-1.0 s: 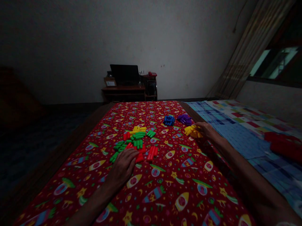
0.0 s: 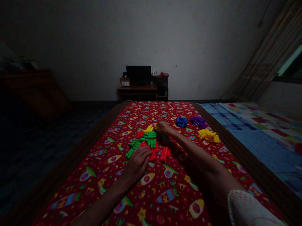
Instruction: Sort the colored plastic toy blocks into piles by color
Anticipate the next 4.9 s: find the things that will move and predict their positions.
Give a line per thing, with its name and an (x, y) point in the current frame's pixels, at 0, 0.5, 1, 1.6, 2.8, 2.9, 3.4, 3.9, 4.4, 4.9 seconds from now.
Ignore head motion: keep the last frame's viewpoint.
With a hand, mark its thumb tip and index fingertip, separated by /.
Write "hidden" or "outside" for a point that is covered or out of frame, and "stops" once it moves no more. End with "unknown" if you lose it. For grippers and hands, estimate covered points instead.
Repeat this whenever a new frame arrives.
yellow block: (155, 128) (202, 138) (204, 139) (207, 141) (207, 141) (207, 141) (207, 141) hidden hidden hidden
yellow block: (146, 131) (146, 131) (146, 131) (146, 131) (146, 131) (146, 131) (146, 130) (186, 133) (209, 141) hidden
right hand: (157, 131)/(157, 130) (202, 141)/(197, 135) (207, 142)/(200, 140) (150, 131)/(145, 130) (198, 132)/(194, 131) (184, 132)/(181, 132) (147, 130)/(147, 132) (186, 132)/(184, 130) (217, 142)/(213, 139) (189, 139)/(184, 139)

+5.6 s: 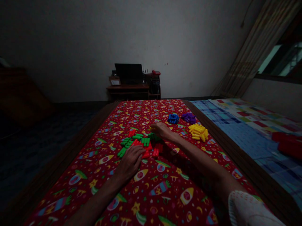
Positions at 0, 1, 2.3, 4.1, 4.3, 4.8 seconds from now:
green block: (157, 138) (157, 138) (170, 131) hidden (168, 130) hidden
green block: (145, 142) (145, 142) (145, 142) (145, 142) (145, 142) (168, 131)
right hand: (152, 132)/(153, 133) (189, 121)/(185, 120) (173, 127)/(168, 124) (162, 134)/(157, 130) (146, 147)/(141, 143) (171, 134)/(167, 130)

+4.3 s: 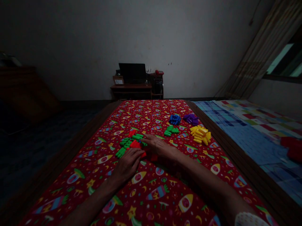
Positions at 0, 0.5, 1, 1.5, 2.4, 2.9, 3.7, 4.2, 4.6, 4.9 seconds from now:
green block: (144, 143) (169, 132) (176, 137) stops
blue block: (141, 140) (141, 140) (143, 140) (156, 122) (172, 124) (180, 125) (181, 124) (176, 117) (173, 118) hidden
green block: hidden (139, 135) (139, 135) (139, 135) (139, 135) (140, 134) (154, 138) stops
right hand: (145, 148)/(140, 144) (172, 136)/(167, 132) (148, 139)/(147, 140) (158, 124)/(158, 123) (163, 119)/(165, 123) (141, 137)/(138, 134) (183, 128)/(183, 124) (175, 119)/(176, 117) (172, 115)/(171, 115) (150, 133)/(149, 131)

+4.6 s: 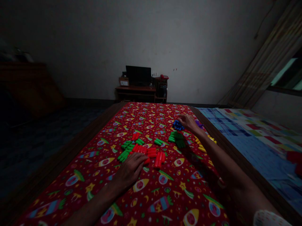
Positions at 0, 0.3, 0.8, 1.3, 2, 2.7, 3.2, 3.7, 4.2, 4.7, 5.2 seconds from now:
green block: (159, 143) (159, 143) (158, 145) (158, 147) (179, 142) hidden hidden hidden hidden hidden hidden
green block: (140, 142) (140, 142) (140, 142) (140, 142) (140, 142) (166, 144) (167, 150) (180, 143) hidden hidden hidden
green block: hidden hidden hidden hidden hidden (139, 148) (137, 151) (135, 154) (157, 150) (181, 139) hidden
green block: hidden hidden hidden hidden hidden (142, 146) (142, 146) (142, 146) (141, 146) (141, 145) (156, 151)
red block: (135, 136) (135, 136) (138, 140) hidden hidden hidden hidden (148, 142) stops
left hand: (143, 162)/(148, 159) (144, 162)/(149, 160) (143, 162)/(149, 158) (128, 149)/(131, 140) (152, 143)/(154, 141) (168, 146)/(167, 142) (151, 142)/(150, 143) (138, 155)/(136, 155) (156, 152)/(155, 146) (142, 148)/(142, 141) (158, 157)/(157, 144)
right hand: (178, 120)/(177, 120) (154, 137)/(153, 135) (140, 143)/(135, 144) (159, 150)/(155, 149) (181, 140)/(177, 138) (168, 143)/(162, 142) (169, 153)/(166, 153) (185, 138)/(182, 141) (158, 152)/(154, 151) (182, 138)/(182, 136) (158, 151)/(155, 147)

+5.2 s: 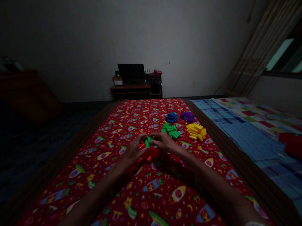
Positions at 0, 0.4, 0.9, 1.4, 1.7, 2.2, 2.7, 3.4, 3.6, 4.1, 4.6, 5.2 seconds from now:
green block: (148, 143) (172, 124) (171, 127) hidden hidden hidden hidden hidden hidden hidden hidden hidden
green block: hidden (135, 142) (133, 145) (144, 140) (169, 131) hidden hidden hidden hidden hidden hidden hidden
green block: (125, 161) (125, 161) (125, 161) (125, 161) (125, 161) (125, 161) (125, 161) (125, 161) (125, 161) (136, 153) (171, 126) hidden
left hand: (149, 147)/(148, 136) (140, 142)/(141, 140) (139, 147)/(140, 140) (143, 141)/(144, 133) (139, 138)/(141, 134) (133, 137)/(136, 136) (132, 137)/(135, 135) (131, 141)/(134, 139) (125, 159)/(128, 153) (134, 156)/(137, 150) (131, 147)/(133, 142) (143, 132)/(146, 132)
right hand: (149, 142)/(146, 139) (174, 125)/(172, 122) (170, 126)/(166, 127) (148, 144)/(144, 140) (167, 130)/(166, 130) (178, 137)/(177, 128) (186, 139)/(180, 132) (178, 136)/(173, 128) (167, 139)/(162, 134) (143, 160)/(136, 149) (171, 126)/(170, 122) (161, 136)/(158, 135)

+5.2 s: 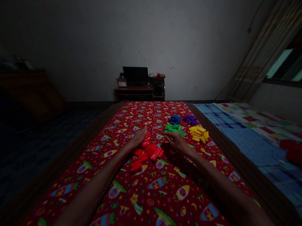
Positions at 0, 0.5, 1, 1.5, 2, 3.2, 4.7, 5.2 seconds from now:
red block: (158, 154) (158, 159) (187, 153) hidden hidden (194, 152) hidden hidden
red block: (136, 166) (150, 171) (152, 166) (165, 163) (188, 150) (193, 148) hidden hidden
bunch of red blocks: (151, 149) (151, 155) (151, 154) (153, 155) (153, 158) (151, 158) (184, 145) (188, 144)
left hand: (147, 132)/(150, 132) (147, 164)/(150, 149) (147, 164)/(150, 151) (163, 170)/(161, 161) (155, 167)/(155, 163) (138, 154)/(141, 148) (140, 157)/(144, 155) (140, 157)/(144, 154)
right hand: (165, 136)/(162, 136) (160, 165)/(155, 157) (191, 153)/(187, 146) (172, 164)/(165, 154) (188, 153)/(186, 147) (159, 157)/(158, 156) (181, 143)/(179, 145) (184, 142)/(183, 145)

